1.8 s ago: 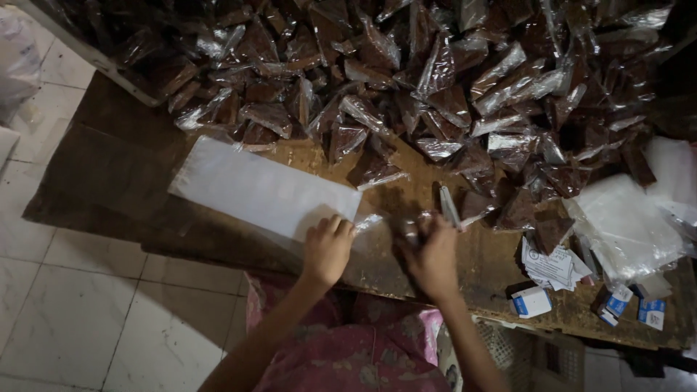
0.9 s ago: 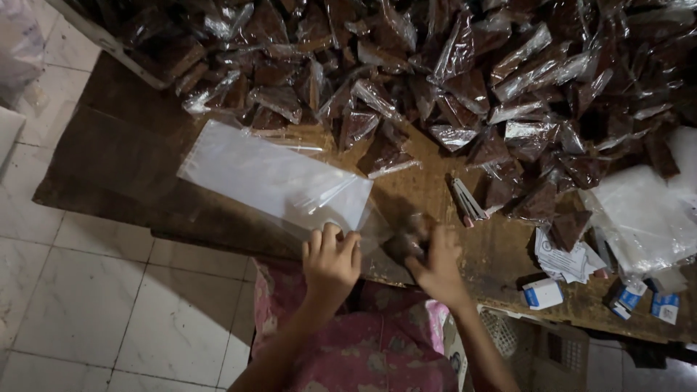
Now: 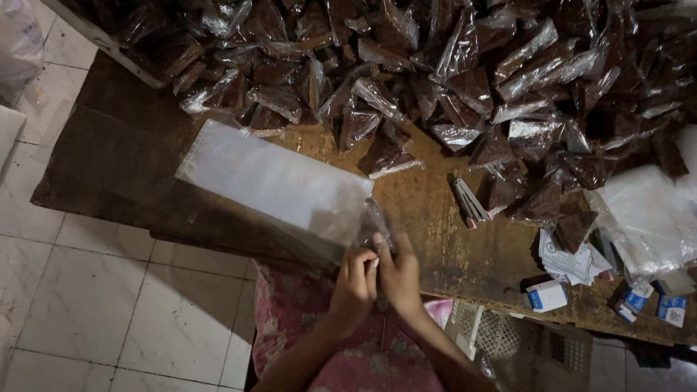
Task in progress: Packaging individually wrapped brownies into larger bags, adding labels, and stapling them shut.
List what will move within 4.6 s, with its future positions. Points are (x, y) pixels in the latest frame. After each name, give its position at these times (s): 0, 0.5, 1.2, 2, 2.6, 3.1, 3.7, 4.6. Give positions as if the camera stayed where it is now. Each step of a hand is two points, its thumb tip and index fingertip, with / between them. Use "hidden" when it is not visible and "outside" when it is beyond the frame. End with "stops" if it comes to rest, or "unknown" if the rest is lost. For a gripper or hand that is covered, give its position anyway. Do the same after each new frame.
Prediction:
clear plastic bag: (340, 218) (331, 205) (339, 209) (348, 216) (379, 193) (395, 219) (395, 219) (375, 207)
wrapped brownie: (376, 225) (367, 240) (373, 223) (373, 229) (375, 198) (388, 217) (388, 217) (365, 192)
wrapped brownie: (492, 148) (492, 149) (419, 246) (402, 248) (397, 217) hidden hidden (390, 203)
wrapped brownie: (391, 159) (395, 155) (394, 152) (394, 152) (394, 152) (396, 131) (435, 151) hidden
wrapped brownie: (456, 136) (456, 136) (456, 136) (456, 136) (456, 136) (460, 139) (442, 209) (403, 259)
left hand: (373, 263)/(375, 258) (397, 174)/(399, 147) (375, 252)/(377, 207) (390, 265)/(388, 217) (415, 258)/(396, 245) (412, 184)/(404, 166) (429, 183)/(427, 153) (395, 254)/(392, 251)
right hand: (377, 239)/(389, 211) (474, 152)/(512, 153) (416, 266)/(428, 242) (399, 257)/(392, 234) (448, 234)/(456, 231) (451, 153)/(466, 148) (430, 207)/(448, 199) (400, 268)/(401, 236)

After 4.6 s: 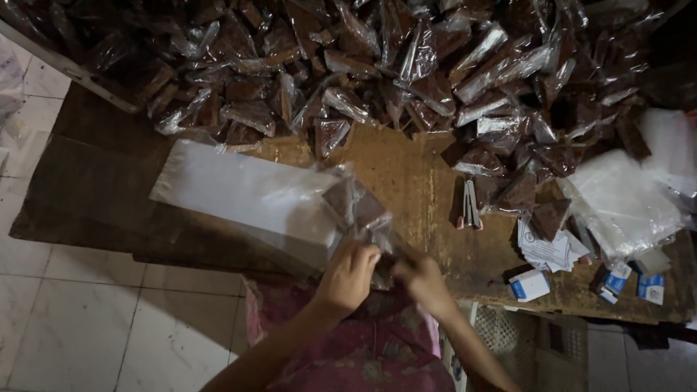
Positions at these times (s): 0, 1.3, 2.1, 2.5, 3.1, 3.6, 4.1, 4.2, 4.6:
clear plastic bag: (354, 212) (350, 221) (340, 211) (345, 206) (330, 192) (356, 209) (365, 212) (362, 212) (347, 198)
wrapped brownie: (343, 198) (333, 200) (325, 195) (323, 187) (320, 154) (344, 170) (344, 183) (335, 182) (325, 174)
wrapped brownie: (368, 207) (352, 212) (347, 203) (345, 197) hidden hidden hidden hidden hidden
wrapped brownie: (480, 163) (472, 166) (412, 225) (392, 253) (366, 260) hidden hidden hidden hidden
wrapped brownie: hidden hidden hidden hidden hidden hidden (430, 138) (435, 156) (427, 166)
left hand: (377, 257)/(374, 255) (338, 137)/(321, 127) (373, 245)/(373, 214) (394, 277)/(386, 230) (346, 223)/(326, 222) (365, 260)/(370, 261) (396, 252)/(408, 228) (402, 245)/(406, 218) (398, 239)/(401, 210)
right hand: (382, 271)/(382, 239) (476, 163)/(494, 166) (407, 247)/(430, 228) (381, 267)/(387, 246) (367, 256)/(364, 248) (472, 161)/(466, 175) (418, 164)/(428, 130) (470, 177)/(474, 157) (546, 253)/(568, 249)

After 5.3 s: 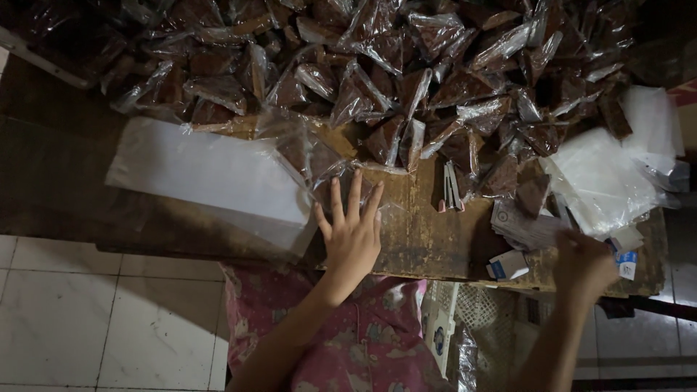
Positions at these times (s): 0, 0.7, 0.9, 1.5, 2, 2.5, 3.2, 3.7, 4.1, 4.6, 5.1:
clear plastic bag: (327, 174) (342, 183) (339, 191) (343, 201) (324, 186) (330, 185) (342, 177) (342, 179) (331, 187) (341, 197) (411, 222)
white printed label: (536, 229) (403, 230) (373, 214) (354, 213) (332, 194) (346, 196) (357, 192) (352, 183) (338, 190) (342, 197) hidden
wrapped brownie: (300, 150) (306, 155) (313, 164) (306, 161) (300, 158) (302, 157) (303, 161) (298, 161) (288, 162) (296, 165) hidden
wrapped brownie: (384, 142) (384, 142) (384, 142) (384, 142) (372, 149) (378, 155) stops
wrapped brownie: (412, 144) (412, 144) (412, 144) (415, 139) (419, 183) (388, 254) (393, 205) (392, 206) (370, 207) (379, 222) hidden
left hand: (378, 216)/(382, 183) (387, 241)/(386, 248) (415, 251)/(414, 247) (375, 169)/(361, 150) (408, 231)/(387, 170) (376, 246)/(374, 250) (392, 237)/(391, 240) (382, 216)/(375, 215) (411, 245)/(405, 241) (402, 243)/(402, 270) (409, 220)/(421, 189)
right hand: (568, 236)/(562, 244) (415, 248)/(414, 249) (395, 249)/(389, 238) (410, 154)/(437, 152) (389, 192)/(422, 163) (389, 259)/(382, 259) (405, 217)/(398, 206) (398, 245)/(403, 220) (393, 252)/(385, 242) (401, 291)/(396, 256) (424, 256)/(431, 259)

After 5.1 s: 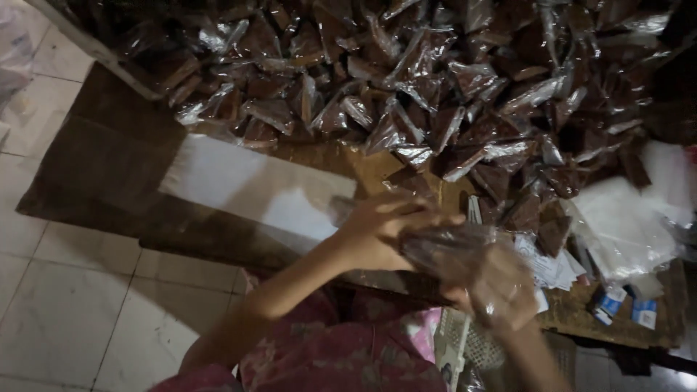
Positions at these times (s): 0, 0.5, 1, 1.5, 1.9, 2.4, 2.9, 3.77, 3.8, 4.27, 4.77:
clear plastic bag: (441, 245) (471, 252) (440, 267) (443, 251) (452, 270) (458, 283) (427, 255) (428, 248) (428, 248) (420, 245) (424, 259)
metal stapler with pink tips: (474, 211) (474, 211) (474, 211) (474, 211) (474, 211) (474, 211) (466, 215) (515, 275) (517, 278) (506, 278) (532, 280)
left hand: (438, 243)/(456, 215) (450, 262)/(455, 231) (447, 275)/(438, 217) (446, 240)/(435, 242) (459, 252)/(440, 268) (473, 253)/(465, 237) (461, 283)/(463, 294) (452, 270)/(434, 264) (454, 269)/(434, 267) (452, 266)/(446, 276) (481, 317)/(469, 264)
right hand: (450, 277)/(456, 282) (544, 296)/(531, 242) (470, 242)/(465, 271) (492, 257)/(490, 215) (462, 285)/(473, 235) (467, 270)/(449, 278) (447, 224)/(472, 215) (562, 283)/(504, 259) (559, 293)/(503, 263) (574, 297)/(495, 266) (611, 274)/(521, 262)

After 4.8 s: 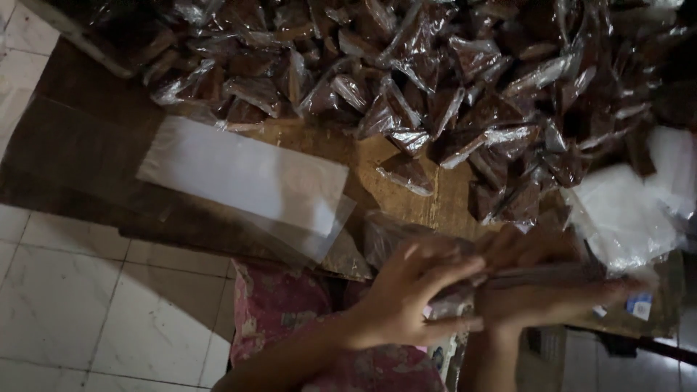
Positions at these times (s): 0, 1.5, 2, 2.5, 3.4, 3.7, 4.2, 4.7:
metal stapler with pink tips: (534, 277) (442, 148) stops
clear plastic bag: hidden (255, 150) (255, 150) (255, 150) (264, 168) (267, 174) (276, 175) (301, 172)
wrapped brownie: (406, 174) (406, 174) (406, 174) (406, 174) (364, 123) (378, 144) (381, 185) (412, 209)
left hand: (479, 317)/(466, 264) (260, 291)/(253, 281) (244, 296)/(241, 288) (333, 193)/(314, 186) (352, 199)/(347, 195) (358, 212)/(337, 207) (345, 210)/(338, 208) (350, 226)/(348, 225)

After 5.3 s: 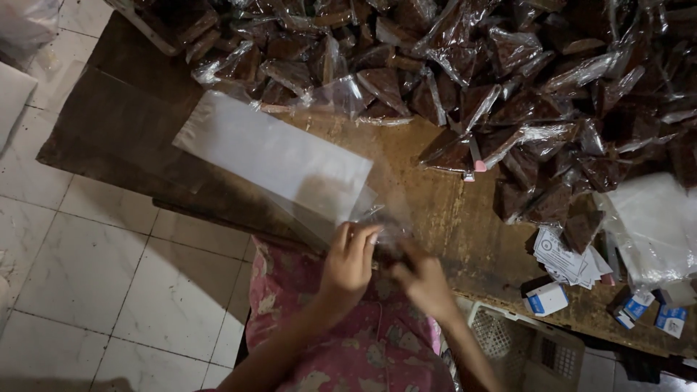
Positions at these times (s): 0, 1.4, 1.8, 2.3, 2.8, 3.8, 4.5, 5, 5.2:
metal stapler with pink tips: (474, 158) (474, 158) (474, 158) (474, 158) (474, 158) (494, 229) (524, 167) (478, 154) (478, 154)
clear plastic bag: (348, 174) (373, 160) stops
wrapped brownie: (389, 242) (384, 203) (384, 203) (384, 203) (384, 203) (384, 203) (384, 203) hidden hidden
wrapped brownie: (383, 90) (401, 143) (379, 140) stops
wrapped brownie: (445, 154) (490, 183) (451, 205) (455, 242) (437, 243) (444, 244) (449, 236) (411, 222) (412, 215)
wrapped brownie: hidden hidden hidden hidden hidden (447, 131) (447, 131) (427, 153) (446, 188)
left hand: (372, 239)/(377, 228) (388, 159)/(389, 141) (461, 187)/(457, 189) (448, 241)/(447, 233) (444, 224)/(439, 216) (449, 228)/(443, 224) (447, 216)/(445, 217) (384, 179)/(406, 173) (404, 189)/(401, 178)
right hand: (394, 268)/(383, 235) (478, 189)/(485, 181) (429, 226)/(454, 206) (465, 235)/(464, 215) (477, 193)/(478, 198) (510, 216)/(481, 217) (515, 155)/(494, 179) (419, 171)/(433, 144) (437, 197)/(443, 186)

